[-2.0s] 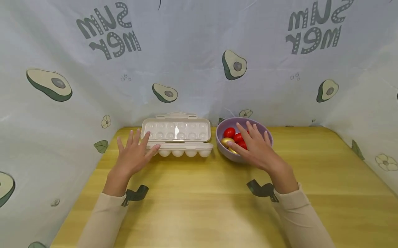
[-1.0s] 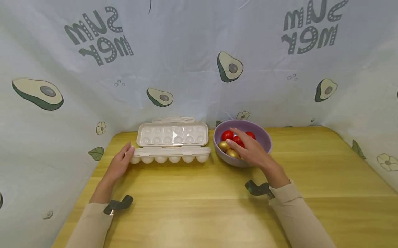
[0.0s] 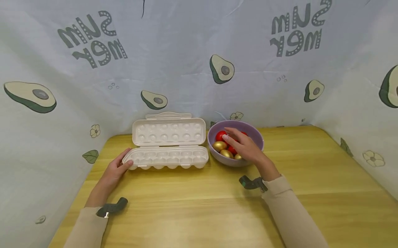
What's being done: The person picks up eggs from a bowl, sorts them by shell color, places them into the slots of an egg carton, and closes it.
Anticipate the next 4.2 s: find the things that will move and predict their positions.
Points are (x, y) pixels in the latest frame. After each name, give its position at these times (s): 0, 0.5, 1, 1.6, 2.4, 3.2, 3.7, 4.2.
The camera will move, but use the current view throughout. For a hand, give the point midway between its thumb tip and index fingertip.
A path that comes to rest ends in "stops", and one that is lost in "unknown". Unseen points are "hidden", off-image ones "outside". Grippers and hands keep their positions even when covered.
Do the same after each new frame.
right hand: (231, 134) (226, 131) (223, 135) (223, 144) stops

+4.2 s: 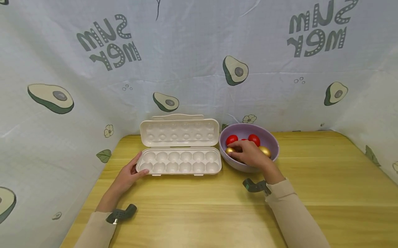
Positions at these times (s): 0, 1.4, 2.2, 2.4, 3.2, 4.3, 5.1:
golden egg: (231, 151) (230, 146) (227, 142) (225, 140) (219, 140) (214, 143) (214, 148)
right hand: (235, 151) (235, 146) (234, 140) (232, 138) (227, 137) (222, 142) (220, 147)

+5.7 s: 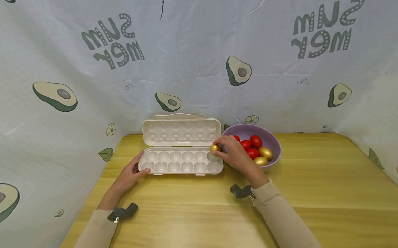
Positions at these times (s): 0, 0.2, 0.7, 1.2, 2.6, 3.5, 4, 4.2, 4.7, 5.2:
right hand: (221, 150) (220, 151) (221, 154) (221, 154) (236, 146) (244, 151) (246, 154) (248, 154) (250, 156) (248, 158)

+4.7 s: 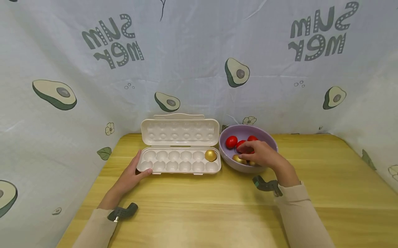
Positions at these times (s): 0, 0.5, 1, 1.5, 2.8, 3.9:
golden egg: (239, 159) (238, 158) (237, 159) (236, 159) (236, 158) (233, 153)

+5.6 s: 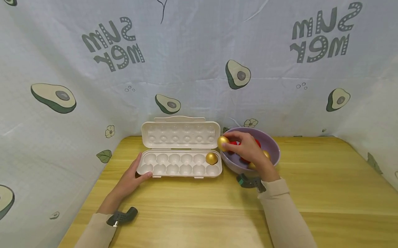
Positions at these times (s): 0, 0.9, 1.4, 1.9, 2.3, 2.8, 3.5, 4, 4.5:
golden egg: (223, 143) (216, 144) (212, 145) (210, 145) (208, 146) (205, 149) (202, 153) stops
right hand: (230, 142) (222, 143) (218, 145) (216, 145) (214, 146) (211, 148) (208, 152) (207, 154) (207, 156)

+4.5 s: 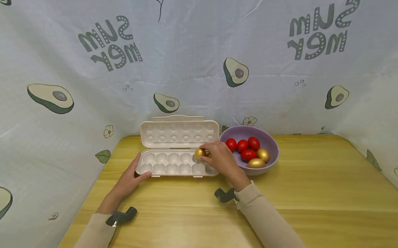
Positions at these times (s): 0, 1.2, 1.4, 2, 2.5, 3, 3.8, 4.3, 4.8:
right hand: (206, 155) (207, 156) (207, 155) (208, 154) (213, 148) (226, 148) (245, 146) (253, 148) (256, 152)

